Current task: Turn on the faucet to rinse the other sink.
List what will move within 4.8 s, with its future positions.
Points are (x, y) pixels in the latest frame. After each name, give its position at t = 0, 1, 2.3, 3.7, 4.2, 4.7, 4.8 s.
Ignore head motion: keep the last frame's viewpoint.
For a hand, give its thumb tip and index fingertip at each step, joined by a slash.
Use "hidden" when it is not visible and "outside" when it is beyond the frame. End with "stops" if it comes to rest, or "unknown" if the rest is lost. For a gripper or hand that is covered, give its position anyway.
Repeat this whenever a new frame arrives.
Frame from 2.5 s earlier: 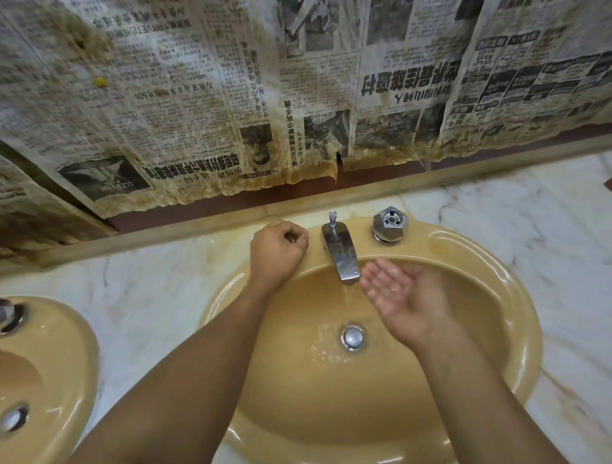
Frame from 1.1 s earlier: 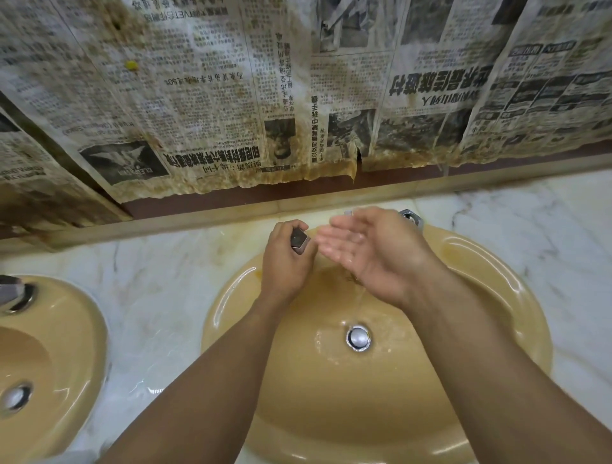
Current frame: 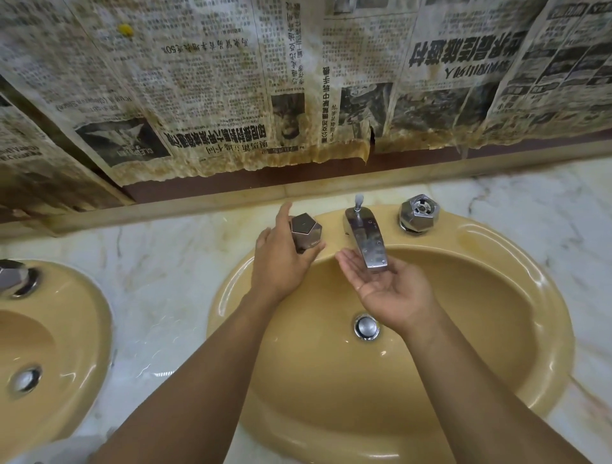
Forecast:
left hand: (324, 242)/(290, 204) (277, 284)/(268, 250) (264, 308)/(255, 262) (248, 378)/(228, 339) (265, 336)/(235, 293) (278, 290)/(261, 248) (262, 305)/(239, 268)
right hand: (376, 254)/(346, 251) (356, 278)/(339, 278) (311, 260)/(282, 262) (284, 296)/(260, 322) (394, 288)/(368, 284) (368, 276)/(345, 276) (325, 284)/(300, 294)

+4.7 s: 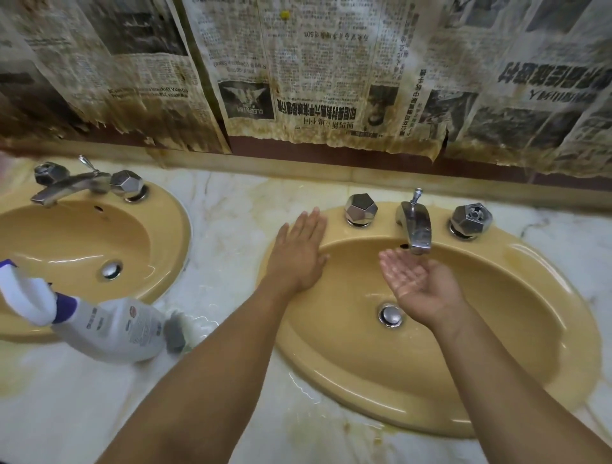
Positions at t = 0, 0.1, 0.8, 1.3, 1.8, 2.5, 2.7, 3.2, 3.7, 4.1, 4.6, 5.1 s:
left hand: (325, 252)/(321, 214) (309, 259)/(299, 224) (315, 360)/(302, 326) (281, 362)/(301, 333) (303, 377)/(308, 335) (323, 399)/(330, 348) (293, 376)/(306, 329) (294, 368)/(297, 325) (295, 367)/(299, 326) (304, 378)/(299, 334) (450, 444)/(416, 396) (378, 428)/(365, 369)
right hand: (409, 258)/(388, 253) (370, 252)/(347, 254) (433, 264)/(414, 257) (413, 260)/(399, 259) (343, 321)/(321, 328) (432, 386)/(410, 390) (479, 372)/(447, 368) (410, 252)/(401, 251) (417, 254)/(405, 251) (403, 319)/(385, 320) (522, 416)/(496, 409) (537, 412)/(513, 399)

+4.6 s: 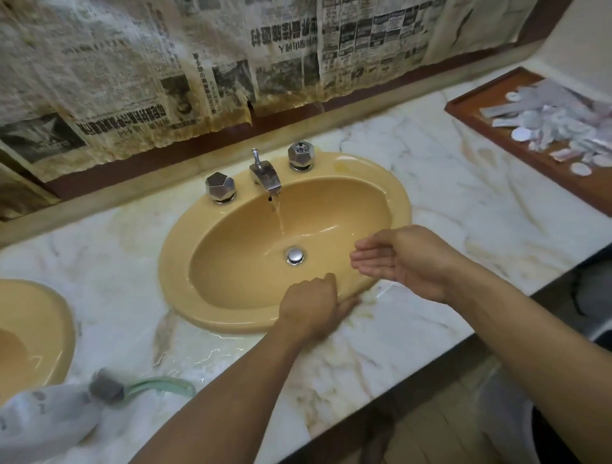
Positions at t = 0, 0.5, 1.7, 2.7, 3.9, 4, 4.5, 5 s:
left hand: (358, 298)/(329, 288) (313, 322)/(291, 298) (281, 188)/(287, 188) (234, 262)/(244, 269) (259, 256)/(266, 263) (265, 228)/(277, 234) (286, 202)/(289, 196) (310, 219)/(324, 223)
right hand: (366, 244)/(357, 252) (377, 238)/(366, 242) (399, 255)/(403, 245) (350, 275)/(380, 262) (386, 230)/(414, 207) (386, 230)/(415, 207) (393, 230)/(416, 206) (385, 244)/(413, 223)

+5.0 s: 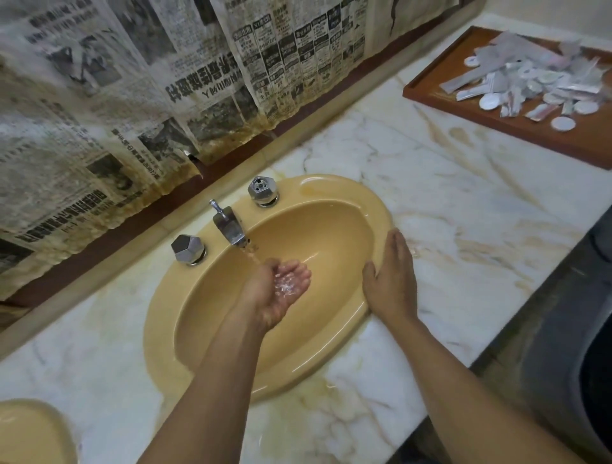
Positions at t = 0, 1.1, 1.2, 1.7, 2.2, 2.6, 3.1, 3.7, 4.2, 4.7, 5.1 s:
left hand: (284, 264)/(298, 267) (245, 262)/(257, 255) (245, 260)/(256, 252) (256, 248)/(253, 242) (285, 240)/(278, 242) (286, 245)/(304, 249) (256, 250)/(254, 243) (258, 244)/(250, 244) (326, 188)/(346, 191) (246, 260)/(254, 249) (262, 236)/(257, 236)
right hand: (370, 266)/(395, 236) (372, 261)/(390, 225) (374, 248)/(388, 211) (366, 233)/(382, 193) (370, 231)/(387, 194) (366, 215)/(374, 180) (355, 215)/(357, 178) (355, 212)/(370, 170) (356, 212)/(363, 177) (349, 213)/(355, 178) (332, 206)/(337, 165)

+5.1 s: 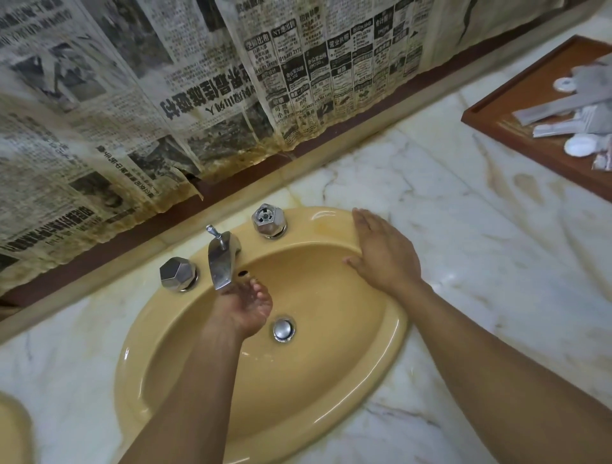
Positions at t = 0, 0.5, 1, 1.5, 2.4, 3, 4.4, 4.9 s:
left hand: (256, 277)/(250, 276) (288, 248)/(302, 238) (235, 308)/(244, 295) (264, 273)/(262, 269) (243, 295)/(250, 280) (260, 285)/(266, 273) (186, 299)/(192, 293) (166, 374)/(136, 346)
right hand: (344, 253)/(359, 204) (345, 253)/(359, 204) (342, 252)/(358, 201) (376, 274)/(397, 235) (337, 245)/(346, 210) (402, 214)/(387, 208) (252, 277)/(237, 290) (282, 207)/(267, 220)

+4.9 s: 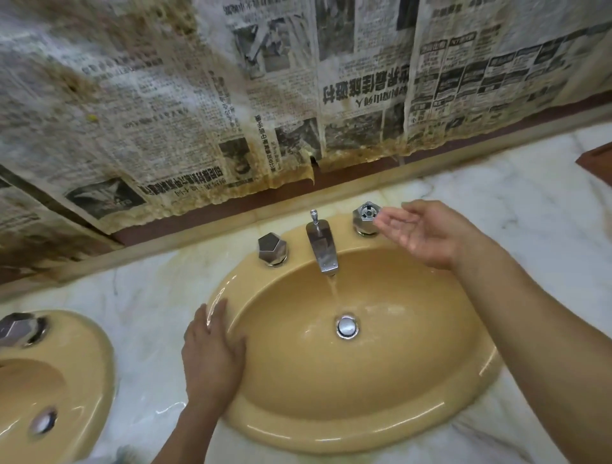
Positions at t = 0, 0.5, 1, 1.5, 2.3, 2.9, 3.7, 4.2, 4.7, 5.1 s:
right hand: (400, 208)/(382, 216) (385, 248)/(367, 258) (359, 255)/(348, 262) (397, 183)/(383, 197) (388, 186)/(378, 192) (371, 235)/(360, 241) (374, 193)/(367, 202) (350, 254)/(337, 269) (360, 250)/(349, 259) (387, 181)/(375, 196)

